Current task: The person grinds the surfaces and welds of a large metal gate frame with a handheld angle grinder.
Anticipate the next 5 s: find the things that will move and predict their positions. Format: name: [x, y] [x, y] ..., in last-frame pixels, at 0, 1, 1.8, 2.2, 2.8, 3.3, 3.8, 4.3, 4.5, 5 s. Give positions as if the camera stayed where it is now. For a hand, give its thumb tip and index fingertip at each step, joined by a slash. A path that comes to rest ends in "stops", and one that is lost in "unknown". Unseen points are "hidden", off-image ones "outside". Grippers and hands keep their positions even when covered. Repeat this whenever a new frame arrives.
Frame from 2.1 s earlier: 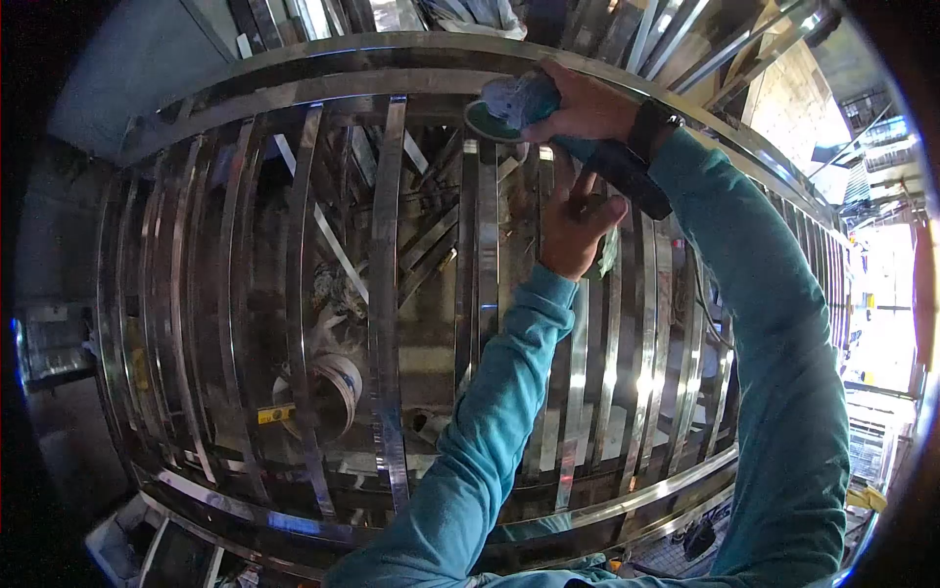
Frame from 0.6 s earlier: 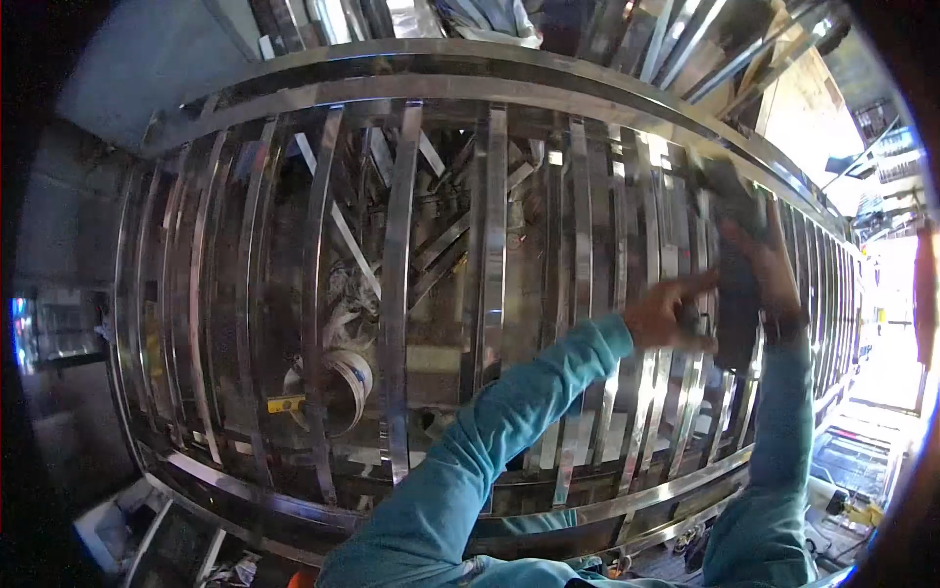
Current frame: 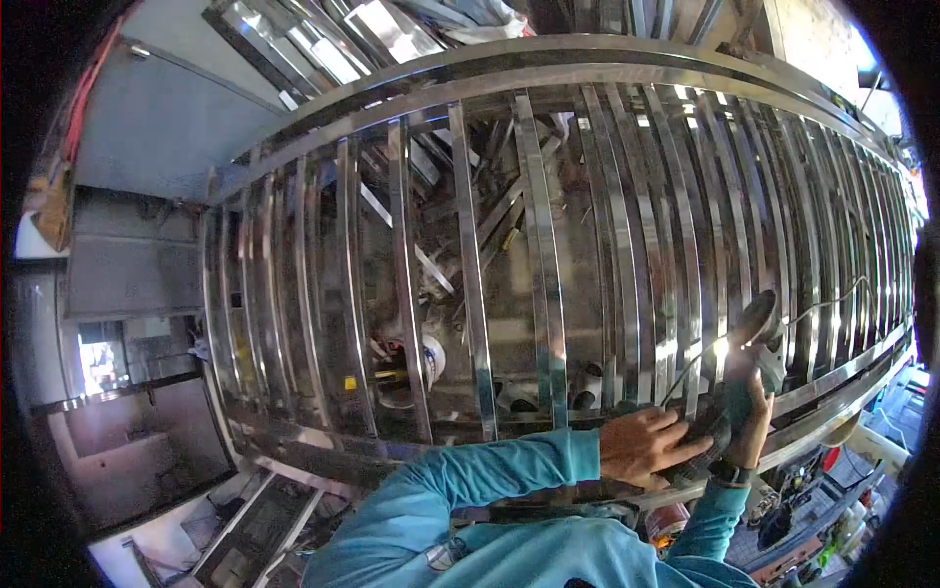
green corded angle grinder: [739, 390] [481, 532] [528, 479] [505, 381] [479, 176] [422, 133] [436, 118] [427, 118] [426, 120] [414, 132]
green polishing compound block: hidden [387, 473] [457, 533] [452, 453] [447, 320] [446, 227] [423, 218] [419, 215] [405, 218] [400, 222]
left hand: [657, 491]/[709, 440] [404, 474]/[384, 459] [490, 558]/[493, 512] [485, 480]/[480, 446] [508, 291]/[483, 212] [436, 194]/[434, 145] [393, 177]/[421, 133] [385, 175]/[421, 134] [370, 181]/[408, 137] [365, 185]/[399, 141]
right hand: [754, 375]/[747, 365] [450, 521]/[513, 484] [520, 461]/[560, 422] [503, 345]/[537, 314] [443, 139]/[477, 111] [400, 138]/[381, 89] [409, 127]/[400, 86] [397, 132]/[399, 90] [395, 134]/[402, 88] [384, 140]/[382, 93]

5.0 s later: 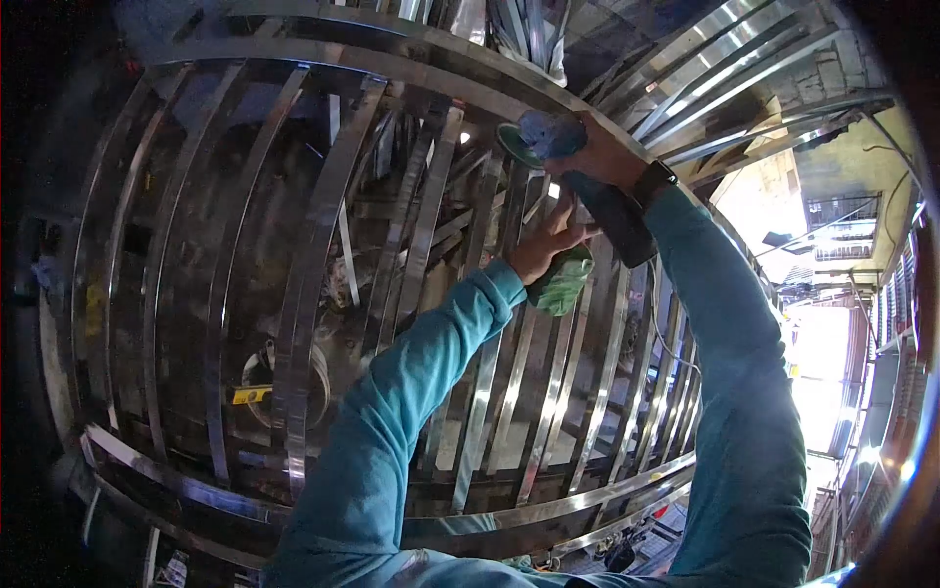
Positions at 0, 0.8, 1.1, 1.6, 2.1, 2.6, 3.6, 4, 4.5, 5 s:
green corded angle grinder: [582, 182] [596, 202] [589, 197] [554, 160] [534, 154] [530, 155] [529, 154] [571, 177] [503, 130] [443, 111]
green polishing compound block: [560, 281] [567, 292] [561, 286] [547, 258] [541, 248] [541, 247] [525, 244] [545, 269] [519, 229] [467, 204]
left hand: [582, 230]/[572, 183] [582, 230]/[582, 205] [574, 224]/[575, 198] [550, 216]/[542, 174] [530, 194]/[526, 165] [545, 195]/[529, 166] [535, 189]/[532, 170] [564, 220]/[569, 200] [518, 183]/[505, 145] [450, 140]/[431, 111]
right hand: [547, 163]/[561, 109] [565, 186]/[581, 130] [555, 177]/[577, 124] [514, 148]/[522, 88] [497, 144]/[502, 82] [493, 146]/[505, 82] [493, 141]/[509, 85] [539, 161]/[543, 109] [461, 126]/[459, 58] [400, 105]/[410, 43]

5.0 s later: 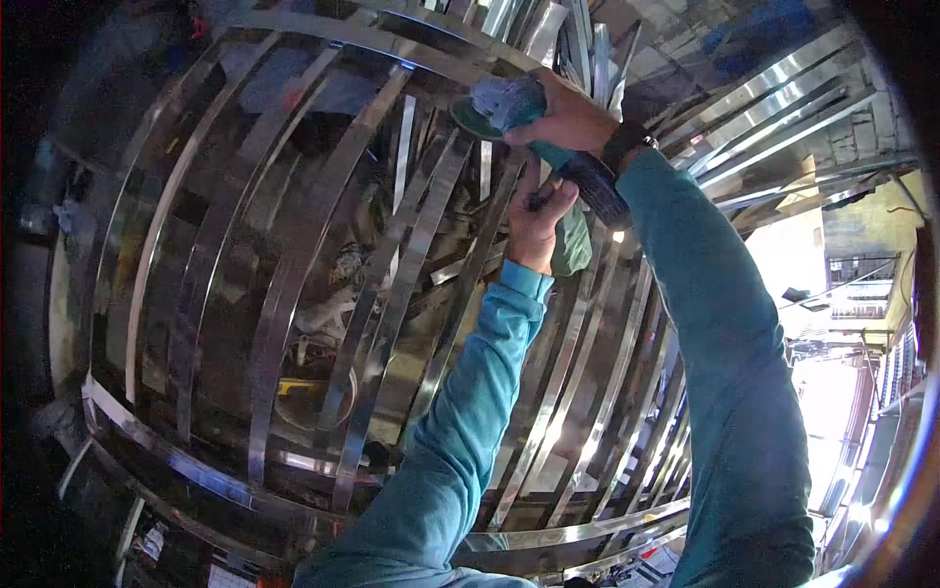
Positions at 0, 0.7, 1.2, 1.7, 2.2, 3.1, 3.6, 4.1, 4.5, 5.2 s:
green corded angle grinder: [549, 147] [547, 146] [554, 157] [538, 145] [520, 108] [509, 107] [571, 139] [635, 180] [684, 468] [661, 584]
green polishing compound block: [571, 243] [566, 243] [577, 244] [558, 239] [564, 236] [551, 221] [568, 276] [582, 330] hidden hidden
left hand: [571, 182]/[545, 146] [549, 181]/[545, 149] [560, 192]/[556, 161] [540, 180]/[537, 143] [545, 182]/[514, 122] [506, 166]/[490, 135] [457, 156]/[433, 139] [622, 264]/[568, 203] [617, 546]/[635, 494] outside
right hand: [511, 133]/[525, 73] [509, 132]/[527, 72] [515, 155]/[517, 84] [496, 134]/[518, 70] [467, 98]/[486, 32] [449, 98]/[469, 34] [404, 134]/[426, 74] [640, 164]/[681, 129] [719, 448]/[724, 405] [708, 566]/[697, 524]

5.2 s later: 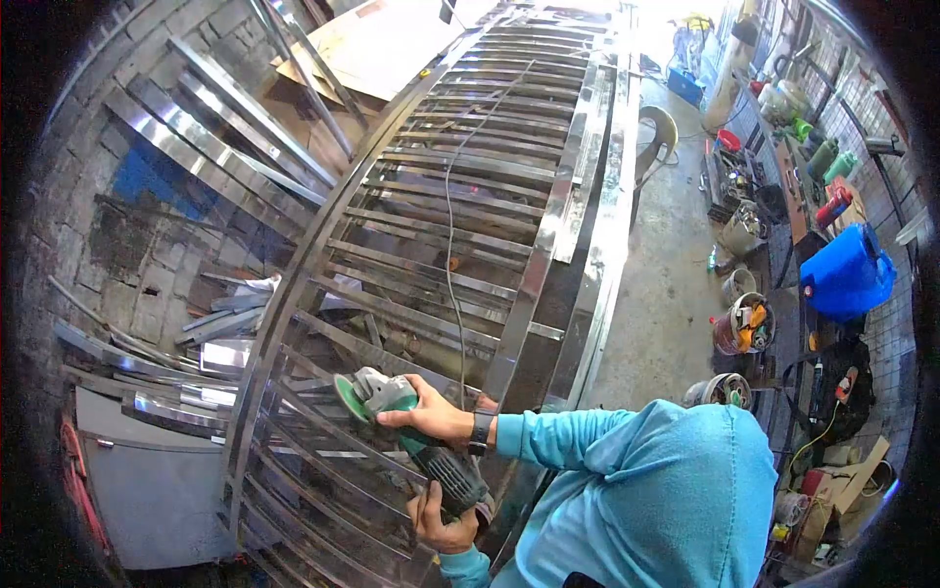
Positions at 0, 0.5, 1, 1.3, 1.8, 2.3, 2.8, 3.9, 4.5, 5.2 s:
green corded angle grinder: [420, 444] [457, 429] [556, 421] [631, 372] [635, 330] [550, 342] [390, 481] [313, 532] [321, 528] [309, 553]
green polishing compound block: hidden hidden [441, 489] [395, 512] outside [423, 531] hidden hidden hidden [285, 561]
left hand: [480, 498]/[434, 484] [474, 510]/[437, 481] [372, 481]/[416, 428] [320, 502]/[358, 450] outside/[309, 540] [440, 518]/[411, 500] [473, 543]/[424, 529] [365, 581]/[335, 563] [383, 568]/[352, 554] [275, 555]/[275, 555]
right hand: [380, 416]/[391, 383] [435, 387]/[429, 373] [570, 366]/[531, 384] [660, 323]/[620, 340] [665, 280]/[628, 289] [557, 302]/[529, 303] [369, 440]/[371, 447] [300, 514]/[309, 509] [304, 524]/[300, 501] [304, 560]/[287, 527]

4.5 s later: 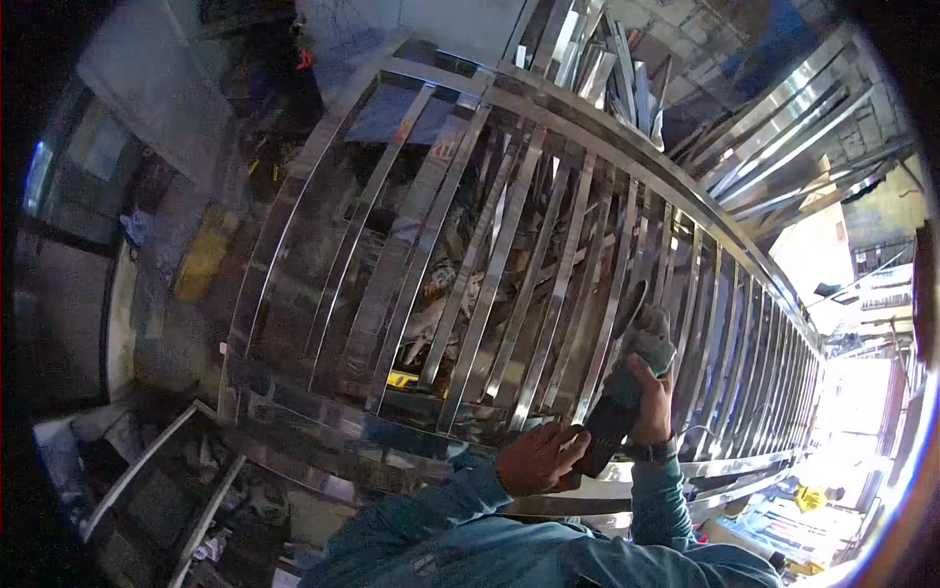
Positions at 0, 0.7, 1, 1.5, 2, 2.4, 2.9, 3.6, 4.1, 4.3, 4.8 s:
green corded angle grinder: [624, 385] [577, 364] [581, 361] [612, 351] [638, 320] [644, 250] [581, 170] [582, 167] [587, 168] [585, 170] [572, 158]
green polishing compound block: hidden [505, 277] [534, 277] hidden hidden hidden [589, 251] [575, 250] [580, 248] [581, 256] [575, 242]
left hand: [574, 478]/[587, 435] [515, 254]/[506, 249] [551, 261]/[544, 253] [577, 416]/[583, 363] [598, 414]/[600, 364] [635, 328]/[626, 286] [595, 206]/[594, 190] [584, 199]/[588, 184] [587, 203]/[589, 188] [586, 207]/[583, 182] [571, 192]/[584, 186]
right hand: [634, 361]/[650, 342] [557, 352]/[600, 306] [559, 349]/[604, 305] [625, 327]/[614, 319] [650, 295]/[638, 292] [635, 214]/[652, 197] [554, 159]/[566, 111] [554, 153]/[567, 111] [559, 159]/[573, 121] [559, 170]/[570, 116] [546, 147]/[559, 111]

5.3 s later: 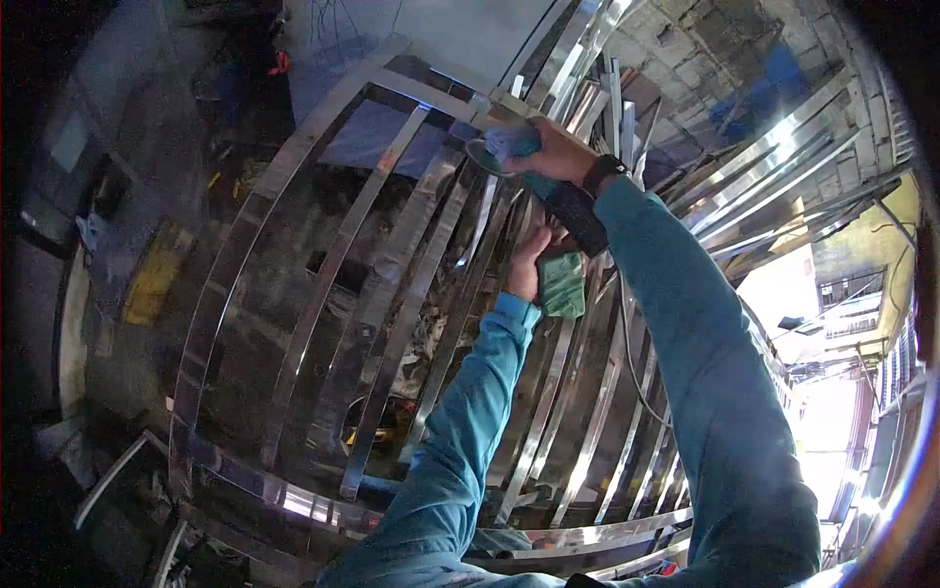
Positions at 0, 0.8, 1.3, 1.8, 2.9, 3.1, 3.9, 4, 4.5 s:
green corded angle grinder: [542, 181] [531, 175] [491, 153] [446, 130] [461, 134] [472, 141] [496, 152] [481, 145] [525, 153]
green polishing compound block: [561, 284] [536, 275] [506, 261] [461, 246] [474, 250] [472, 257] [495, 261] [486, 248] [515, 270]
left hand: [538, 231]/[554, 209] [508, 217]/[546, 231] [457, 210]/[502, 197] [388, 211]/[443, 177] [400, 211]/[458, 176] [408, 213]/[462, 180] [446, 218]/[497, 187] [431, 214]/[476, 180] [467, 216]/[518, 188]
right hand: [504, 166]/[524, 123] [491, 160]/[529, 122] [442, 139]/[469, 98] [393, 120]/[445, 83] [413, 127]/[459, 84] [422, 130]/[470, 84] [450, 143]/[469, 102] [436, 135]/[461, 97] [480, 138]/[506, 96]

